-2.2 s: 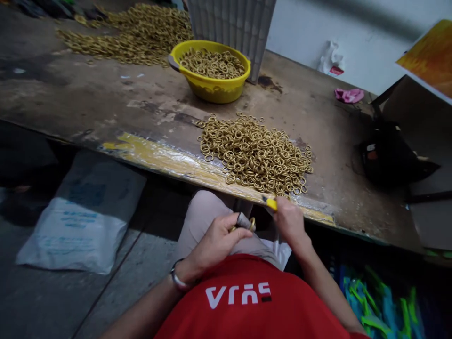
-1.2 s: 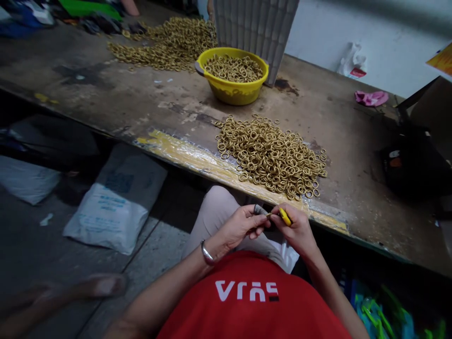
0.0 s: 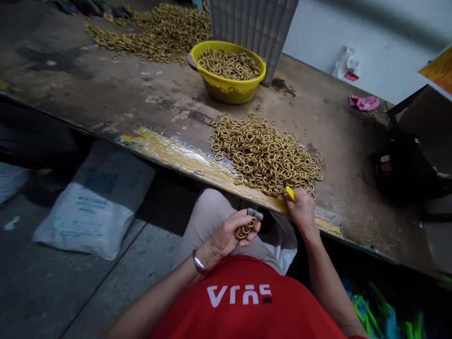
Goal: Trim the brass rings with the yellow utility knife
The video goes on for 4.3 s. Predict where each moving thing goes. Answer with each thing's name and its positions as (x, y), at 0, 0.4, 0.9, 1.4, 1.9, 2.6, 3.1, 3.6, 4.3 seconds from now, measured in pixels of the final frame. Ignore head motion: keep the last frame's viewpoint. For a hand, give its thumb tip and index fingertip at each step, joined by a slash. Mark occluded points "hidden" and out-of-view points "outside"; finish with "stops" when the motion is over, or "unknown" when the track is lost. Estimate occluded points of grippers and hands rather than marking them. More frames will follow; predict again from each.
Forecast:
yellow utility knife: (290, 193) (285, 208) (275, 216) (266, 224) (292, 212) (308, 192) (282, 204) (274, 211) (271, 228)
handful of brass rings: (244, 231) (247, 220) (241, 224) hidden hidden (250, 227) hidden hidden hidden
brass ring: hidden (264, 208) (256, 212) (258, 214) (259, 233) hidden hidden hidden hidden
brass ring: hidden hidden hidden hidden hidden hidden (264, 210) (262, 214) (258, 220)
left hand: (256, 218)/(257, 221) (265, 217)/(260, 209) (260, 221)/(257, 219) (258, 219)/(253, 221) (258, 235)/(251, 240) (263, 212)/(260, 219) (262, 218)/(265, 214) (263, 221)/(257, 219) (259, 225)/(253, 226)
right hand: (288, 194)/(288, 198) (270, 208)/(273, 215) (261, 215)/(262, 226) (271, 227)/(264, 225) (293, 217)/(287, 213) (296, 188)/(297, 197) (267, 202)/(272, 210) (255, 214)/(255, 212) (268, 228)/(262, 228)

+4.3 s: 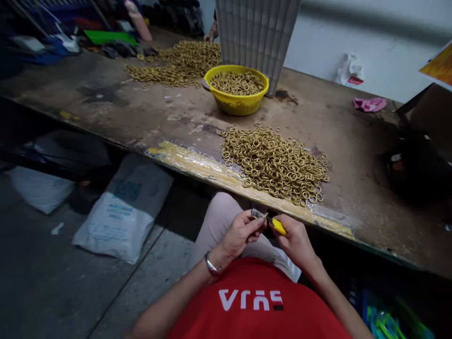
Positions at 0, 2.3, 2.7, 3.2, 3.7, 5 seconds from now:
yellow utility knife: (278, 226) (295, 198) (287, 208) (275, 225) (286, 213) (282, 226)
brass ring: hidden (275, 203) (270, 208) (267, 213) (273, 239) hidden
left hand: (266, 220)/(261, 223) (277, 207)/(273, 207) (274, 215)/(273, 212) (270, 220)/(266, 224) (269, 238)/(263, 246) (275, 221)/(272, 227)
right hand: (275, 226)/(271, 227) (281, 198)/(277, 202) (274, 205)/(274, 212) (280, 226)/(274, 226) (293, 223)/(288, 222) (281, 226)/(274, 223)

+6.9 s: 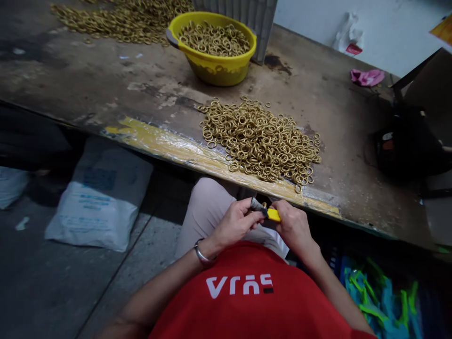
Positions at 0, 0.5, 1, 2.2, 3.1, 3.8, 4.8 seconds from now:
yellow utility knife: (273, 215) (297, 191) (278, 203) (272, 219) (296, 196) (283, 213) (304, 185)
handful of brass rings: hidden hidden hidden hidden (250, 213) (250, 227) (248, 225)
brass ring: hidden hidden hidden hidden (280, 195) (267, 214) (263, 210)
left hand: (264, 213)/(261, 216) (265, 212)/(260, 213) (262, 214)/(264, 214) (263, 217)/(258, 222) (264, 198)/(261, 202) (269, 216)/(267, 218) (267, 212)/(263, 218)
right hand: (278, 214)/(270, 211) (300, 193)/(298, 194) (265, 200)/(270, 211) (276, 217)/(271, 217) (283, 197)/(285, 203) (271, 212)/(271, 217) (299, 185)/(299, 188)

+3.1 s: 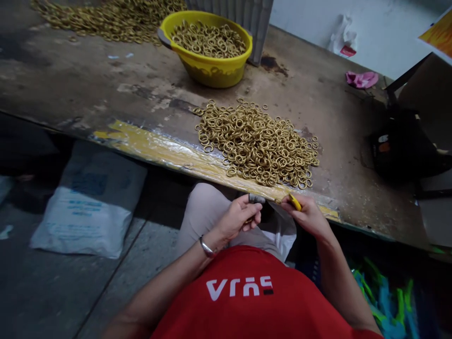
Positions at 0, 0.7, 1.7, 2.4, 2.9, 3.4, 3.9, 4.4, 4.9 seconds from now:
yellow utility knife: (295, 202) (283, 220) (303, 190) (291, 208) (285, 221) (275, 225) (306, 193) (295, 206) (280, 218)
handful of brass rings: (249, 220) (249, 236) (247, 234) (252, 222) (246, 239) (249, 238) (252, 237) (255, 215) hidden
brass ring: (280, 201) (267, 222) (262, 217) hidden hidden hidden hidden hidden hidden
brass ring: hidden hidden hidden (272, 207) (267, 215) (266, 215) (266, 219) hidden hidden
brass ring: hidden hidden hidden hidden hidden hidden hidden (275, 208) (265, 211)
left hand: (263, 205)/(260, 208) (269, 225)/(267, 226) (267, 220)/(262, 226) (270, 206)/(265, 208) (267, 218)/(263, 224) (266, 220)/(260, 225) (268, 221)/(260, 228) (270, 214)/(268, 211) (266, 218)/(265, 220)
right hand: (283, 204)/(285, 209) (270, 220)/(270, 225) (298, 189)/(298, 193) (278, 207)/(277, 210) (278, 221)/(271, 220) (282, 229)/(270, 220) (307, 198)/(303, 194) (282, 203)/(284, 209) (270, 217)/(271, 224)

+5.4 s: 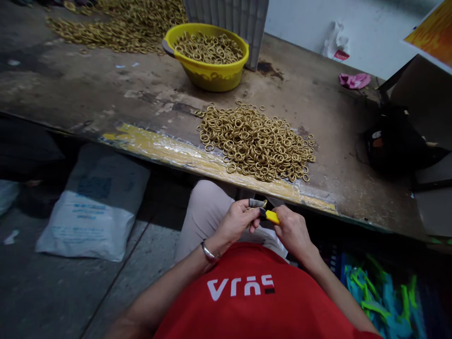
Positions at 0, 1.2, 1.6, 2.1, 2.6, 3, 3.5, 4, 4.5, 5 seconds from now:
yellow utility knife: (271, 217) (306, 186) (289, 200) (282, 215) (285, 201) (307, 176) (313, 171) (302, 177) (298, 181) (292, 192)
left hand: (265, 209)/(262, 212) (274, 213)/(268, 214) (271, 204)/(266, 209) (271, 212)/(267, 214) (271, 223)/(269, 229) (273, 213)/(267, 210) (272, 204)/(268, 212) (280, 184)/(276, 182) (281, 179)/(273, 185) (279, 169)/(275, 177)
right hand: (280, 221)/(274, 219) (297, 191)/(296, 195) (275, 202)/(280, 212) (283, 215)/(276, 215) (296, 207)/(290, 205) (307, 178)/(303, 175) (306, 170)/(308, 178) (288, 175)/(286, 180) (285, 179)/(283, 184) (287, 185)/(284, 187)

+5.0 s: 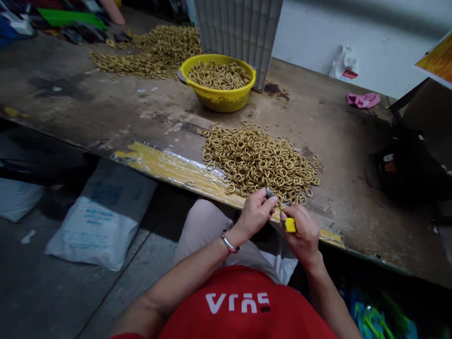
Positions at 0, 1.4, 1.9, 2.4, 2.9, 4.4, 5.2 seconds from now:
yellow utility knife: (289, 224) (289, 216) (272, 230) (269, 228) (279, 220) (266, 235) (304, 209)
brass ring: (279, 204) (267, 211) (253, 216) (255, 219) (252, 224) (249, 229) (260, 239)
left hand: (277, 197)/(271, 205) (263, 213)/(267, 219) (250, 225)/(252, 226) (252, 226)/(251, 229) (250, 237)/(243, 247) (252, 230)/(251, 233) (255, 248)/(253, 250)
right hand: (284, 216)/(281, 218) (272, 215)/(269, 213) (265, 228)/(256, 223) (275, 231)/(262, 224) (265, 220)/(262, 222) (264, 233)/(252, 227) (305, 210)/(300, 209)

